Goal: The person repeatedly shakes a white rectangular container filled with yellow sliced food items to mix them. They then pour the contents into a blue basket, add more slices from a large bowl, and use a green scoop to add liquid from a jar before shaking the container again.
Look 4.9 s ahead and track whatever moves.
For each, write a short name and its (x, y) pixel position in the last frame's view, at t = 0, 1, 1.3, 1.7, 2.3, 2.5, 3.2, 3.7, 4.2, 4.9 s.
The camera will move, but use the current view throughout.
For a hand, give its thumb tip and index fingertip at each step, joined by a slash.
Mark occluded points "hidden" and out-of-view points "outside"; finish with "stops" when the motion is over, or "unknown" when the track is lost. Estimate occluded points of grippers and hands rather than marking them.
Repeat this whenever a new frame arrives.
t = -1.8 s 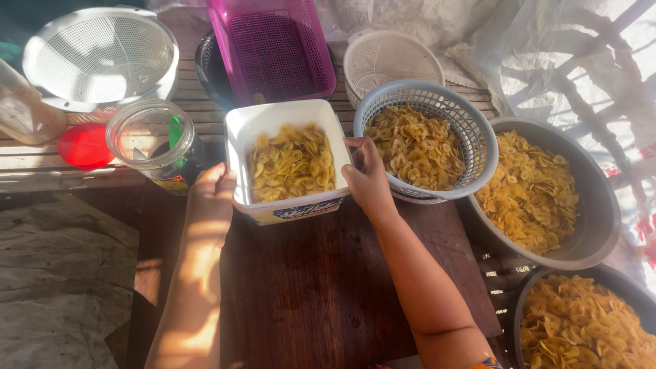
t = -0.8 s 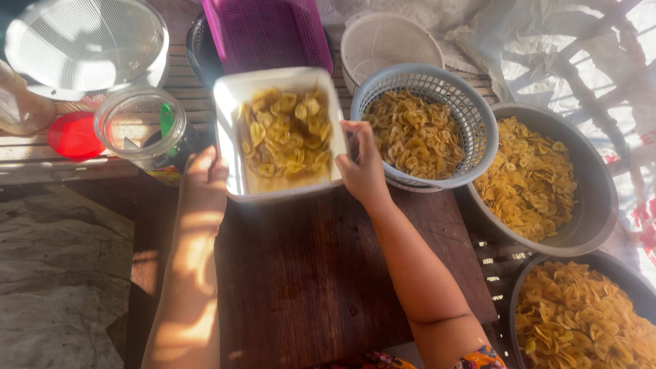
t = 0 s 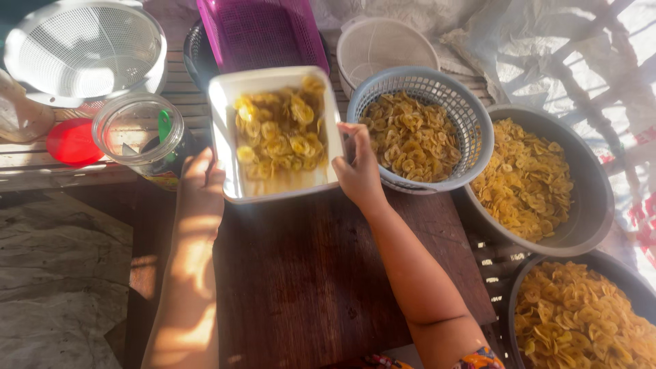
white rectangular plastic container: (275, 134) (279, 107) (390, 31) (490, 49) (493, 41) (496, 50) (505, 58) (504, 65) (506, 58) (437, 49)
batch of coated yellow slices: (280, 131) (276, 126) (371, 45) (484, 66) (419, 132) stops
left hand: (221, 163)/(219, 154) (212, 132)/(213, 119) (300, 49)/(289, 37) (357, 137)/(348, 120) (357, 138)/(349, 119) (356, 138)/(350, 120) (357, 137)/(352, 120) (357, 136)/(352, 117) (357, 133)/(354, 116) (288, 91)/(284, 73)
right hand: (341, 160)/(343, 130) (340, 129)/(352, 102) (467, 12)/outside (536, 63)/(544, 5) (493, 77)/(470, 54) (495, 97)/(478, 82) (516, 103)/(500, 88) (497, 105)/(489, 96) (499, 111)/(485, 98) (500, 91)/(567, 35)

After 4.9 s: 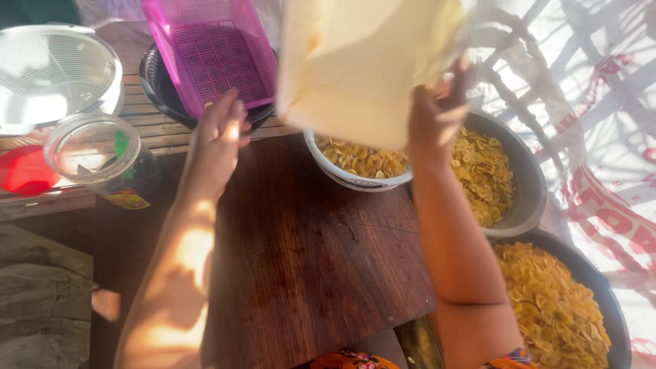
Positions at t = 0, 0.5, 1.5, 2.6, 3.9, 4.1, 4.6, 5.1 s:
white rectangular plastic container: (369, 64) (241, 163) (261, 163) stops
handful of yellow slices: hidden hidden (440, 174) (444, 179) (258, 179) stops
left hand: (239, 107)/(236, 91) (197, 195)/(197, 191) (221, 181)/(206, 172) (210, 183)/(193, 169) (208, 184)/(203, 167) (208, 182)/(207, 168) (209, 187)/(198, 169) (210, 188)/(198, 169)
right hand: (425, 96)/(467, 47) (399, 93)/(409, 75) (422, 186)/(442, 161) (439, 181)/(446, 170) (230, 145)/(235, 135) (235, 149)/(229, 136) (456, 112)/(458, 102) (438, 170)/(440, 165)

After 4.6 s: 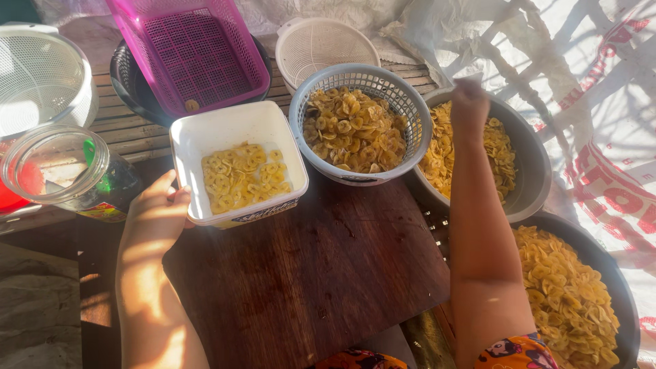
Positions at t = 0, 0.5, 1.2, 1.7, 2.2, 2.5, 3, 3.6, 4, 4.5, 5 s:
clear jar of dark liquid: (72, 175) (72, 175) (72, 175) (72, 175) (72, 175) (72, 175) (72, 175) (82, 171) (107, 175) (135, 173) (138, 170)
green plastic scoop: (90, 155) (90, 155) (90, 155) (90, 155) (90, 155) (90, 155) (90, 155) (90, 155) (118, 171) (157, 181) (156, 174)
handful of yellow slices: hidden hidden hidden hidden (455, 162) (478, 164) (295, 89) (138, 217) stops
left hand: (187, 192)/(175, 172) (189, 192)/(176, 173) (187, 188)/(174, 167) (185, 192)/(172, 170) (186, 191)/(173, 172) (185, 189)/(173, 168) (168, 194)/(142, 173) (5, 161)/outside (45, 169)/(42, 164) (83, 160)/(83, 158) (82, 160)/(83, 165)
right hand: (452, 90)/(454, 79) (435, 154)/(437, 147) (421, 176)/(434, 152) (419, 177)/(426, 158) (448, 152)/(453, 143) (476, 149)/(483, 141) (332, 74)/(339, 47) (240, 143)/(238, 141) (107, 169)/(93, 160) (151, 168)/(155, 169) (143, 166)/(144, 164)

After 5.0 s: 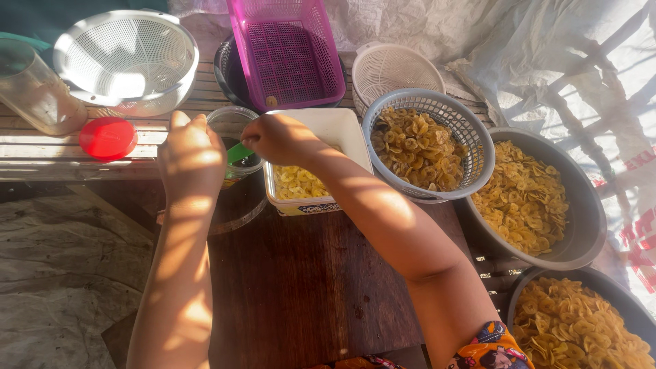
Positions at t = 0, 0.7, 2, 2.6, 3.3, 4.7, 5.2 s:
clear jar of dark liquid: (234, 147) (234, 146) (237, 145) (235, 145) (237, 145) (183, 136) (183, 134)
green plastic scoop: (238, 154) (258, 136) (244, 137) (247, 139) (322, 133) (195, 154) (195, 154)
handful of yellow slices: (304, 178) (304, 178) (304, 178) (304, 178) (304, 178) (304, 178) (318, 167)
left hand: (208, 127)/(206, 131) (206, 125)/(203, 126) (212, 124)/(209, 130) (208, 123)/(208, 129) (208, 122)/(207, 128) (146, 111)/(123, 111) (263, 157)/(258, 149)
right hand: (248, 142)/(246, 142) (309, 131)/(306, 135) (268, 130)/(266, 128) (281, 125)/(279, 131) (362, 132)/(357, 130) (354, 169)/(367, 156) (355, 168)/(375, 141)

